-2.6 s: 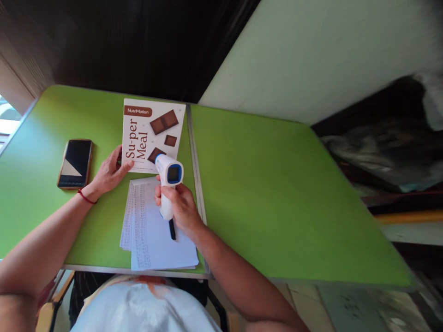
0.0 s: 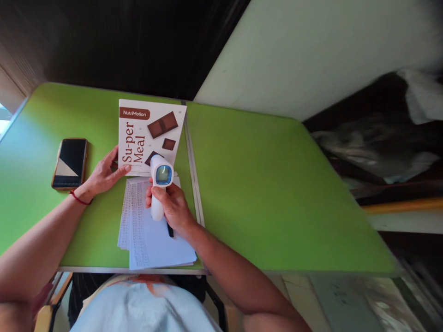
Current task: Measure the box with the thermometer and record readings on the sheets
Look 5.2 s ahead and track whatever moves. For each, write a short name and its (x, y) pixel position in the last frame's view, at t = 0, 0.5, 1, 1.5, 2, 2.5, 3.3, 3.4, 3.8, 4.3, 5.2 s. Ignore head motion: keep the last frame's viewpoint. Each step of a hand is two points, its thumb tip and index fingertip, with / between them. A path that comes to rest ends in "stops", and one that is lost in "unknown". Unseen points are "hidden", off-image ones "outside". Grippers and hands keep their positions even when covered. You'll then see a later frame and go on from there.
white Super Meal box: (150, 137) (150, 138) (147, 129) (147, 125) (155, 124) stops
white and blue infrared thermometer: (161, 182) (161, 182) (194, 167) (190, 169) (196, 176) stops
black pen: (170, 230) (170, 230) (170, 230) (170, 230) (169, 206) (187, 195) (173, 190) stops
left hand: (134, 167)/(133, 154) (133, 168)/(131, 151) (129, 162)/(119, 139) (120, 158)/(115, 154) (148, 215)/(145, 201) (152, 224)/(148, 200) stops
right hand: (148, 186)/(151, 191) (151, 186)/(153, 192) (187, 177)/(193, 176) (188, 178)/(196, 172) (169, 188)/(161, 182) (164, 186)/(158, 188) (154, 187)/(156, 192) stops

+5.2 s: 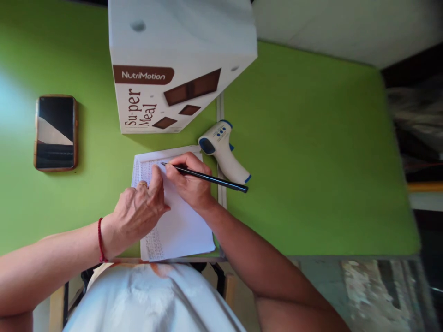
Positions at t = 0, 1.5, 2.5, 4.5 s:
white Super Meal box: (176, 61) (176, 61) (176, 61) (163, 73)
white and blue infrared thermometer: (223, 150) (223, 150) (223, 150) (224, 128)
black pen: (205, 177) (205, 176) (203, 175) (183, 210)
left hand: (161, 203)/(158, 179) (161, 203)/(157, 182) (160, 203)/(157, 183) (134, 127)/(119, 97)
right hand: (166, 165)/(168, 170) (168, 164)/(170, 170) (168, 164)/(169, 169) (203, 143)/(208, 138)

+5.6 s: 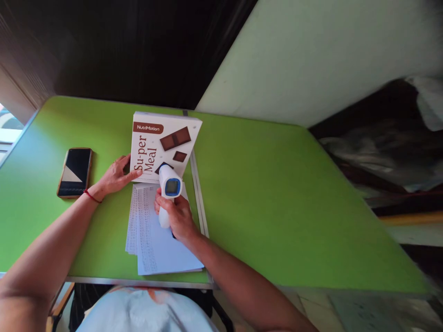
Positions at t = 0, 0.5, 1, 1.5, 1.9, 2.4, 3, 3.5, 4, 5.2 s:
white Super Meal box: (163, 148) (164, 146) (163, 146) (164, 146) (165, 146) (159, 140) (162, 136) stops
white and blue infrared thermometer: (168, 190) (168, 190) (169, 189) (168, 189) (168, 189) (177, 182) (197, 179) (204, 185) stops
black pen: (173, 234) (173, 234) (173, 234) (173, 234) (173, 234) (173, 234) (173, 234) (180, 209) hidden (181, 202)
left hand: (144, 172)/(139, 168) (143, 171)/(139, 167) (143, 171)/(138, 167) (145, 175)/(140, 164) (145, 175)/(141, 165) (143, 170)/(135, 156) (131, 166)/(126, 148) (139, 176)/(134, 176) (141, 186)/(136, 182) (142, 187)/(137, 184)
right hand: (155, 196)/(158, 197) (154, 195)/(158, 196) (154, 195)/(158, 196) (153, 194)/(157, 195) (153, 194)/(157, 195) (166, 189)/(170, 191) (198, 189)/(201, 182) (172, 197)/(173, 192) unknown

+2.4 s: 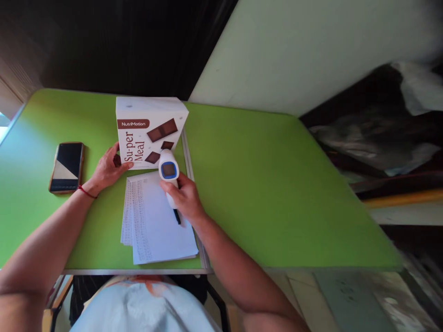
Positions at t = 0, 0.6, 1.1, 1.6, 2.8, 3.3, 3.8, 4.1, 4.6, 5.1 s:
white and blue infrared thermometer: (169, 172) (191, 171) (197, 176) stops
black pen: (176, 213) (176, 213) (174, 200) hidden (178, 193) (180, 193) (181, 193) (181, 193) (181, 193) (185, 192)
left hand: (136, 163)/(129, 150) (125, 160)/(119, 142) (133, 170)/(128, 171) (135, 180)/(131, 176) stops
right hand: (159, 181)/(163, 183) (192, 181)/(195, 173) (167, 190)/(167, 184) unknown

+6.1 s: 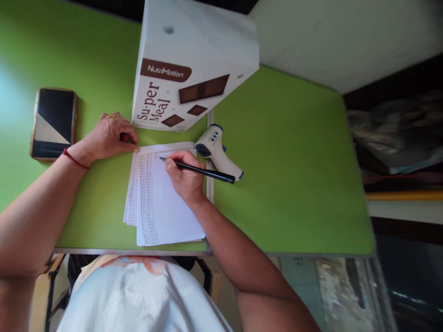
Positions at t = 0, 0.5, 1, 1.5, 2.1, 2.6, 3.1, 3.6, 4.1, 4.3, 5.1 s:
white Super Meal box: (191, 64) (191, 64) (191, 64) (191, 64) (191, 64) (191, 64) (186, 67) (180, 71) (180, 77) stops
white and blue infrared thermometer: (217, 151) (217, 151) (217, 151) (217, 151) (217, 151) (211, 145) (203, 142) (195, 157) (185, 151) stops
black pen: (198, 170) (197, 170) (196, 169) (197, 170) (179, 175) (176, 206) stops
left hand: (137, 150)/(132, 146) (137, 150)/(133, 146) (137, 149)/(132, 146) (137, 150)/(133, 145) (137, 141)/(129, 144) (129, 128)/(122, 129) unknown
right hand: (167, 158)/(167, 163) (166, 159)/(166, 163) (165, 159)/(165, 162) (166, 158)/(166, 162) (189, 159)/(169, 154) (210, 161)/(216, 149) (196, 155)/(202, 148) (178, 163)/(168, 157) (165, 160)/(167, 166) stops

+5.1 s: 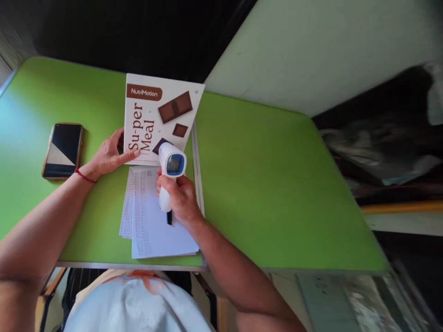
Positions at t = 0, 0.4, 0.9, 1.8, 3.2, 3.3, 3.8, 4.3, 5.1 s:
white Super Meal box: (161, 118) (161, 118) (153, 106) (159, 105) stops
white and blue infrared thermometer: (170, 170) (171, 170) (190, 160) (193, 171) stops
black pen: (169, 218) (169, 218) (169, 218) (173, 196) (181, 188) stops
left hand: (143, 153)/(136, 136) (141, 152)/(134, 133) (135, 143)/(124, 122) (133, 145)/(118, 159) (139, 173)/(137, 169) stops
right hand: (157, 175)/(160, 182) (159, 176)/(162, 183) (183, 172)/(189, 168) (173, 179)/(164, 172) (156, 179)/(158, 184) stops

